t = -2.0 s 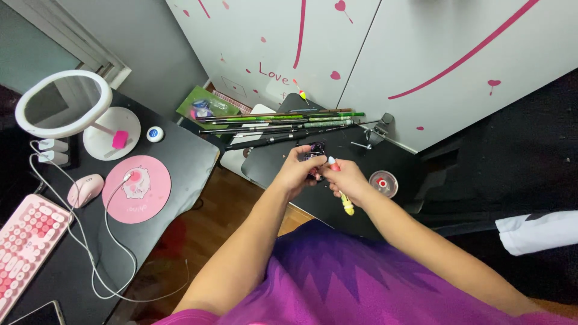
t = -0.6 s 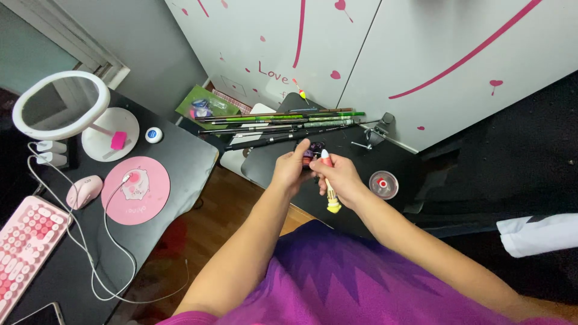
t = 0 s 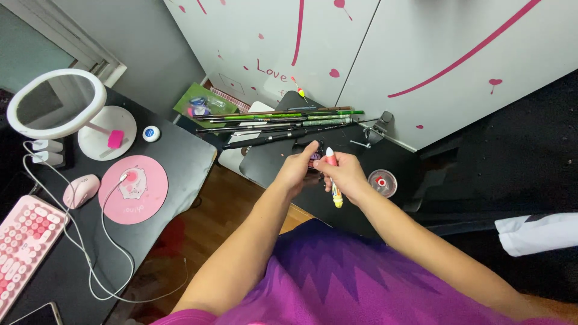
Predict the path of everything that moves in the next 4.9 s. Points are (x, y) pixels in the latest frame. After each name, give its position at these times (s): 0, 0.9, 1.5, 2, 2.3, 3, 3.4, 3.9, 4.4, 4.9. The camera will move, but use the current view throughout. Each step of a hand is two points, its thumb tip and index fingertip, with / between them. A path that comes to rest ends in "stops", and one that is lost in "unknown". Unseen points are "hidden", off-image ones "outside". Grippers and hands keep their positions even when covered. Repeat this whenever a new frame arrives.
purple reel spool with red fishing line: (314, 162) (302, 160) (287, 156) (296, 154) (296, 156) (309, 158) (304, 160) (278, 154) (269, 155) (245, 157)
pink and yellow pen with white tip: (334, 178) (342, 177) (357, 165) (360, 167) (358, 166) (352, 170) (355, 171) (379, 160) (391, 148) (414, 147)
left hand: (314, 143)/(320, 161) (298, 140)/(308, 156) (284, 135)/(293, 152) (293, 139)/(298, 146) (291, 139)/(302, 148) (318, 154)/(309, 149) (306, 144)/(309, 154) (279, 136)/(280, 146) (269, 137)/(269, 149) (241, 137)/(244, 148)
right hand: (315, 163)/(319, 168) (324, 164)/(330, 165) (335, 158)/(348, 157) (338, 159)/(350, 159) (336, 157)/(348, 158) (329, 163)/(341, 164) (336, 159)/(346, 161) (362, 151)/(369, 152) (383, 140)/(387, 138) (405, 128)/(412, 130)

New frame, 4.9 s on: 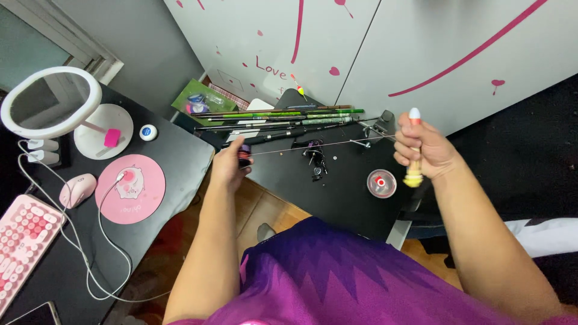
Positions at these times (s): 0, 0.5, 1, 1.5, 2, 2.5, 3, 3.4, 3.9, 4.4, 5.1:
purple reel spool with red fishing line: (244, 156) (250, 153) (260, 152) (265, 151) (263, 153) (265, 156) (273, 155) (270, 153) (274, 152) (272, 155) (284, 158)
pink and yellow pen with white tip: (415, 148) (426, 148) (427, 149) (423, 151) (417, 153) (411, 156) (408, 158) (404, 159) (401, 162) (393, 173) (392, 173)
left hand: (240, 136)/(243, 147) (242, 133)/(251, 139) (257, 138)/(264, 143) (262, 139)/(268, 145) (270, 142)/(266, 150) (277, 146)/(270, 153) (267, 141)/(277, 150) (277, 142)/(275, 153) (283, 145)/(278, 153) (273, 142)/(275, 152) (276, 142)/(289, 154)
right hand: (406, 128)/(413, 131) (415, 131)/(426, 131) (418, 130)/(430, 135) (414, 131)/(427, 135) (407, 134)/(419, 137) (401, 137)/(414, 140) (397, 140)/(410, 142) (393, 141)/(406, 143) (389, 143)/(400, 144) (368, 163)/(369, 164) (368, 159)/(372, 163)

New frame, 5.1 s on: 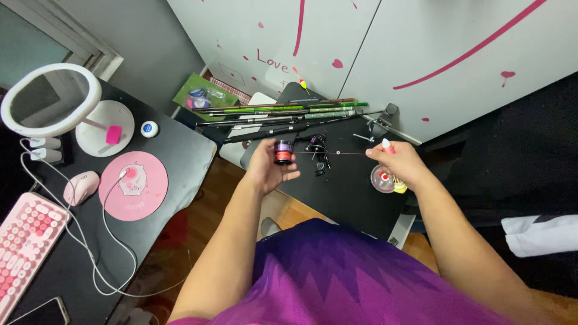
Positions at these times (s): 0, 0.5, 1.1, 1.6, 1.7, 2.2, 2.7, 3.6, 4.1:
purple reel spool with red fishing line: (284, 153) (297, 156) (293, 153) (291, 154) (292, 154) (293, 154) (292, 151) (297, 152) (296, 155)
pink and yellow pen with white tip: (393, 166) (395, 169) (388, 167) (382, 171) (381, 171) (376, 170) (375, 168) (370, 158) (361, 167)
left hand: (275, 136)/(288, 148) (292, 138)/(304, 154) (294, 138)/(295, 149) (301, 142)/(294, 154) (297, 139)/(294, 151) (296, 137)/(294, 150) (297, 140)/(294, 147) stops
right hand: (369, 152)/(373, 157) (371, 154)/(374, 159) (364, 154)/(368, 158) (357, 159)/(360, 164) (356, 159)/(358, 164) (351, 158)/(356, 163) (349, 156)/(353, 161) (345, 144)/(351, 150) (337, 156)/(345, 162)

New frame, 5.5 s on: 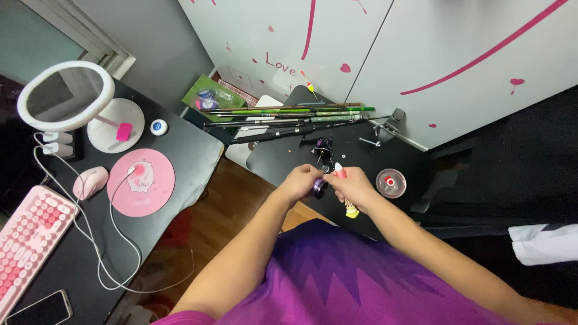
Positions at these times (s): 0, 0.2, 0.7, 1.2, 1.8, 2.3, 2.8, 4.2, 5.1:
purple reel spool with red fishing line: (318, 187) (316, 186) (323, 160) (315, 159) (317, 178) (325, 198) (321, 162) (310, 169) (330, 207)
pink and yellow pen with white tip: (345, 190) (339, 195) (333, 184) (335, 185) (345, 199) (346, 189) (330, 185) (336, 195) (351, 200)
left hand: (321, 171)/(319, 178) (314, 167)/(311, 172) (323, 154)/(315, 159) (307, 147)/(316, 149) (312, 165)/(315, 165) (329, 179)/(321, 177) (310, 155)/(316, 157) (304, 160)/(309, 164) (334, 187)/(328, 188)
right hand: (325, 177)/(329, 183) (320, 178)/(327, 187) (322, 166)/(325, 169) (324, 168)/(329, 175) (331, 179)/(335, 185) (325, 173)/(334, 180) (320, 171)/(325, 169) (323, 172)/(325, 179) (332, 180)/(337, 188)

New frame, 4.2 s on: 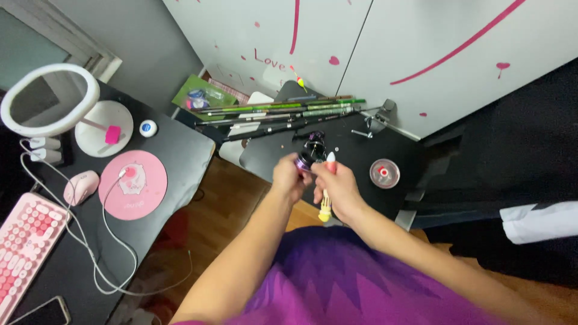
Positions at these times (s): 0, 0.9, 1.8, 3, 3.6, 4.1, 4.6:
purple reel spool with red fishing line: (303, 163) (324, 200) (284, 156) (303, 153) (317, 196) (298, 152) (301, 150)
pink and yellow pen with white tip: (328, 188) (343, 193) (327, 185) (334, 183) (346, 175) (326, 173) (340, 173)
left hand: (296, 154)/(301, 158) (327, 180)/(321, 181) (274, 148)/(285, 156) (289, 140)/(300, 154) (322, 180)/(315, 197) (284, 143)/(294, 154) (295, 138)/(300, 150)
right hand: (314, 166)/(316, 173) (324, 174)/(330, 181) (311, 166)/(317, 169) (318, 165)/(325, 169) (326, 170)/(336, 169) (308, 173)/(317, 171) (327, 159)/(331, 162)

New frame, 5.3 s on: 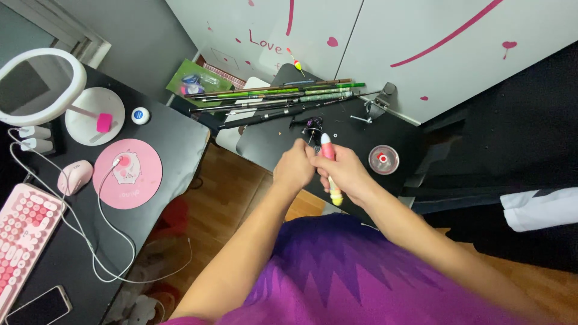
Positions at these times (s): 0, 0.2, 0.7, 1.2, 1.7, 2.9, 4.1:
purple reel spool with red fishing line: (297, 147) (297, 149) (236, 146) (248, 137) (309, 186) (319, 166) (292, 132)
pink and yellow pen with white tip: (331, 170) (325, 166) (353, 167) (364, 185) (391, 135) (370, 132) (322, 173)
left hand: (310, 147)/(306, 151) (282, 139)/(289, 145) (226, 144)/(239, 147) (245, 122)/(247, 136) (316, 171)/(308, 183) (317, 151)/(315, 153) (278, 117)/(291, 136)
right hand: (312, 160)/(319, 164) (308, 159)/(315, 162) (339, 152)/(343, 154) (344, 178)/(346, 182) (378, 117)/(385, 122) (349, 122)/(353, 129) (314, 153)/(313, 157)

